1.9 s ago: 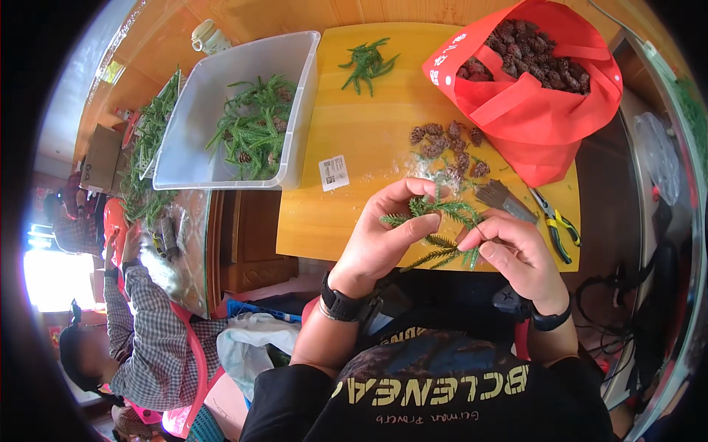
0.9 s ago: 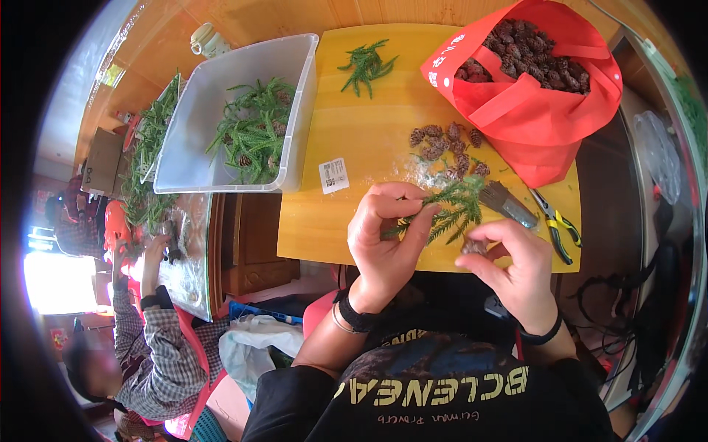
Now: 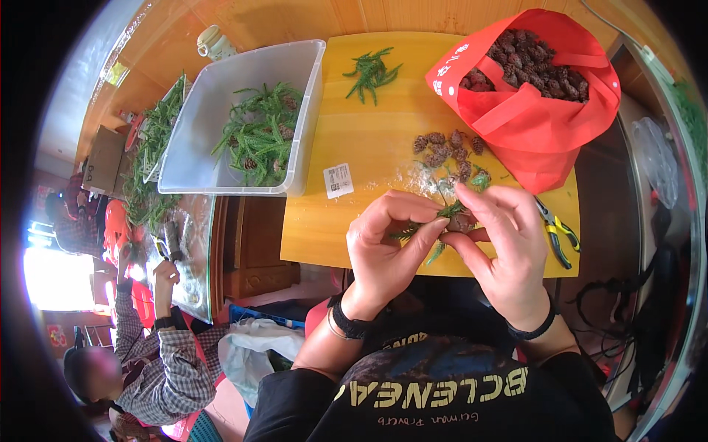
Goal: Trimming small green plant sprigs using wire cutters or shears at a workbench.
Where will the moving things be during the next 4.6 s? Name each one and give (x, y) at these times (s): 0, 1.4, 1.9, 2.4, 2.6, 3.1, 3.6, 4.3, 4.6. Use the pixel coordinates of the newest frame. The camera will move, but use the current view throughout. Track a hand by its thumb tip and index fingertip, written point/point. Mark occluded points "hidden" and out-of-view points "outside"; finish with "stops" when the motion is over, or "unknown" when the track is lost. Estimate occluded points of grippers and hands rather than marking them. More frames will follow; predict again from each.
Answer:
green artificial pine sprig: (440, 223) (431, 228) (446, 228) (447, 235) (440, 234) (444, 244) (432, 198) (451, 228) (449, 235)
small brown pine cone: (459, 223) (453, 222) (474, 230) hidden hidden hidden hidden hidden hidden
left hand: (440, 223)/(428, 215) (444, 234)/(434, 220) (446, 234)/(434, 224) (450, 243)/(437, 226) (449, 242)/(435, 227) (458, 249)/(439, 233) (456, 228)/(439, 218) (460, 238)/(445, 222) (460, 242)/(447, 227)
right hand: (461, 236)/(459, 192) (455, 251)/(449, 199) (464, 235)/(460, 209) (471, 220)/(467, 203) (457, 228)/(450, 205) (454, 221)/(450, 167) (452, 206)/(468, 159) (471, 222)/(476, 204) (469, 231)/(473, 216)

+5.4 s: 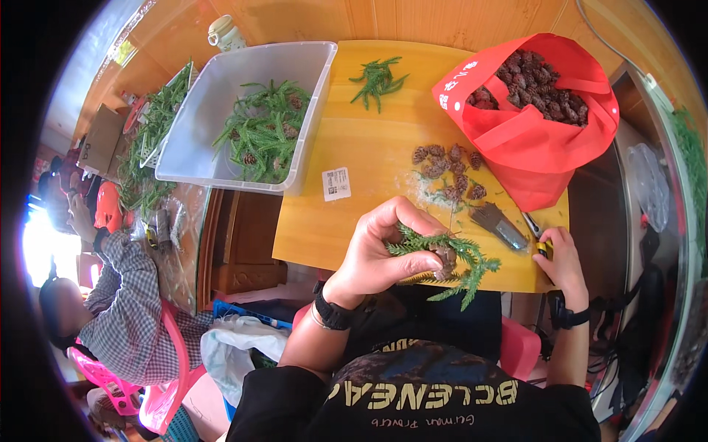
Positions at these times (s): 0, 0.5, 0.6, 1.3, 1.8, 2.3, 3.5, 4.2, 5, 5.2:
green artificial pine sprig: (451, 254) (446, 263) (444, 262) (453, 291) (442, 302) (442, 295) (444, 257) (445, 284) (439, 237) (422, 195)
small brown pine cone: (445, 262) (435, 269) (433, 269) (442, 297) (428, 304) (430, 301) (436, 266) (430, 284) (432, 273) (433, 271)
yellow and black needle-nose pliers: (541, 240) (547, 244) (546, 244) (528, 263) (510, 273) (509, 272) (519, 247) (502, 259) (512, 240) (510, 238)
left hand: (437, 267)/(425, 237) (426, 271)/(416, 237) (422, 271)/(415, 238) (432, 293)/(438, 257) (420, 299)/(431, 264) (424, 300)/(429, 262) (432, 266)/(419, 230) (424, 274)/(426, 242) (449, 248)/(441, 228) (441, 235)/(449, 222)
right hand: (540, 259)/(548, 240) (550, 260)/(557, 256) (549, 259)/(557, 259) (536, 295)/(543, 276) (516, 294)/(528, 280) (516, 291)/(532, 278) (534, 290)/(529, 264) (513, 289)/(510, 272) (524, 267)/(542, 259) (522, 267)/(539, 261)

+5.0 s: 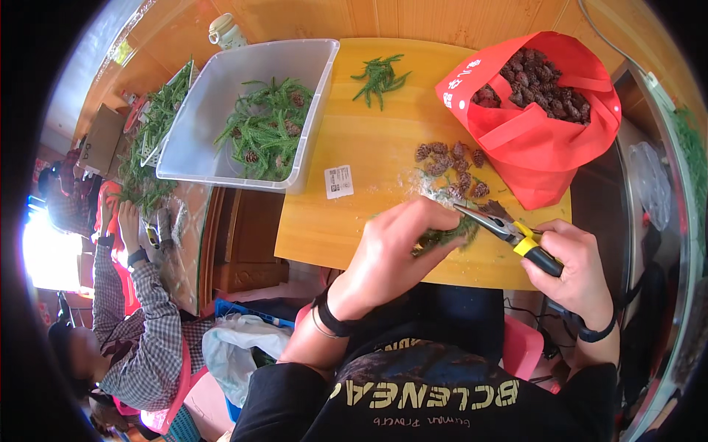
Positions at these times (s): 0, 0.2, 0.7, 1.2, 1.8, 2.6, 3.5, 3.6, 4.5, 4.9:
green artificial pine sprig: (445, 234) (428, 192) (448, 252) (443, 272) (447, 276) (442, 281) (449, 288) (449, 292) (454, 290) (455, 288)
small brown pine cone: (439, 271) (440, 268) (441, 262) (427, 271) (437, 285) (438, 296) (446, 306) (448, 308) hidden hidden
yellow and black needle-nose pliers: (518, 238) (516, 235) (535, 240) (485, 231) (460, 249) stops
left hand: (455, 245)/(447, 226) (447, 232)/(455, 219) (440, 261)/(423, 227) (421, 259)/(421, 232) (444, 273)/(440, 256) (445, 285)/(439, 266) (452, 296)/(445, 273) (454, 299)/(447, 276) (460, 298)/(458, 278) (460, 297)/(454, 277)
right hand: (529, 264)/(547, 257) (527, 265)/(544, 259) (548, 286)/(542, 257) (491, 265)/(497, 245) (475, 256)/(481, 234) (470, 280)/(470, 241) (490, 272)/(487, 263) (491, 274)/(494, 273) (494, 287)/(500, 272) (495, 287)/(497, 259)

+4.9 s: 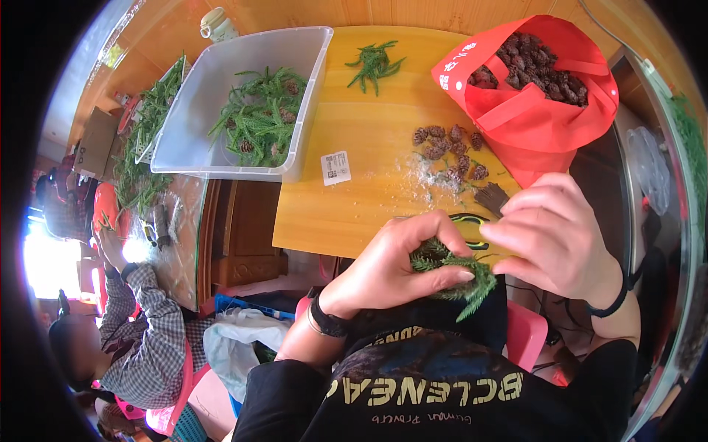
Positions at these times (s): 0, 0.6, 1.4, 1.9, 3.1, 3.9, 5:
green artificial pine sprig: (458, 270) (461, 262) (467, 256) (468, 254) (482, 351) (450, 245) (411, 227)
yellow and black needle-nose pliers: (465, 229) (465, 229) (465, 229) (465, 229) (465, 229) (465, 229) (464, 201)
left hand: (463, 279)/(457, 257) (464, 268)/(458, 248) (469, 265)/(469, 244) (471, 263)/(485, 237) (476, 351)/(480, 334) (446, 254)/(443, 245) (417, 239)/(405, 222)
right hand: (500, 266)/(500, 237) (502, 261)/(509, 235) (501, 254)/(509, 219) (500, 246)/(508, 227) (500, 327)/(504, 308) (495, 226)/(496, 206) (497, 230)/(499, 221)

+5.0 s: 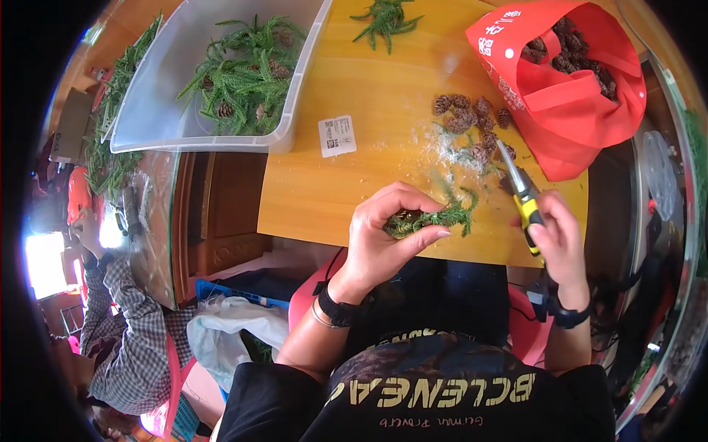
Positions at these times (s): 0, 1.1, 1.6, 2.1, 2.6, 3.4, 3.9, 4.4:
green artificial pine sprig: (438, 218) (437, 231) (440, 233) (440, 241) (455, 257) (435, 267) (433, 228) (426, 234)
yellow and black needle-nose pliers: (524, 199) (515, 241) (515, 247) (517, 271) (519, 292) (507, 312) (523, 248) (504, 243)
left hand: (445, 233)/(432, 211) (449, 247)/(442, 226) (450, 248)/(441, 233) (450, 261)/(445, 242) (456, 282)/(452, 263) (443, 294)/(442, 277) (436, 244)/(429, 229) (440, 249)/(431, 238)
right hand: (530, 226)/(531, 214) (527, 265)/(545, 249) (528, 272)/(546, 256) (528, 291)/(542, 272) (535, 308)/(528, 309) (547, 333)/(515, 338) (528, 280)/(534, 264) (514, 265)/(527, 252)

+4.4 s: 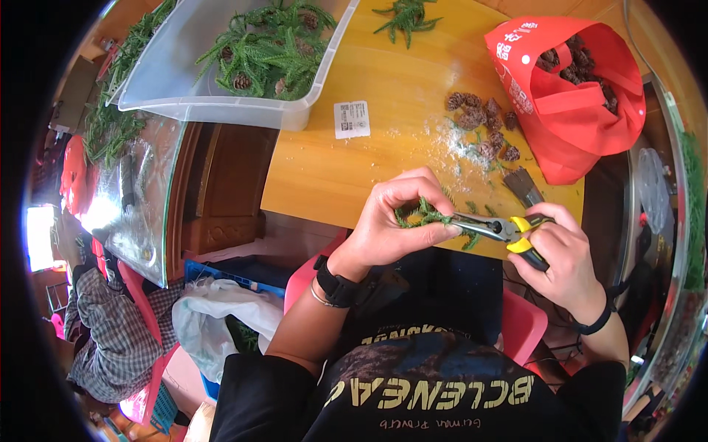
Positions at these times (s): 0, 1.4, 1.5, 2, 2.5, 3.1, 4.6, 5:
green artificial pine sprig: (438, 218) (441, 220) (443, 222) (443, 225) (454, 238) (456, 241) (448, 220) (447, 221)
left hand: (450, 234)/(443, 221) (454, 238)/(447, 226) (455, 239)/(448, 226) (456, 243)/(450, 229) (458, 249)/(456, 229) (459, 246)/(455, 230) (462, 238)/(455, 218) (465, 237)/(454, 219)
right hand: (517, 257)/(531, 244) (528, 253)/(541, 250) (526, 252)/(542, 249) (530, 248)/(549, 244) (532, 245)/(549, 241) (537, 245)/(547, 237) (529, 253)/(541, 242) (531, 252)/(542, 239)

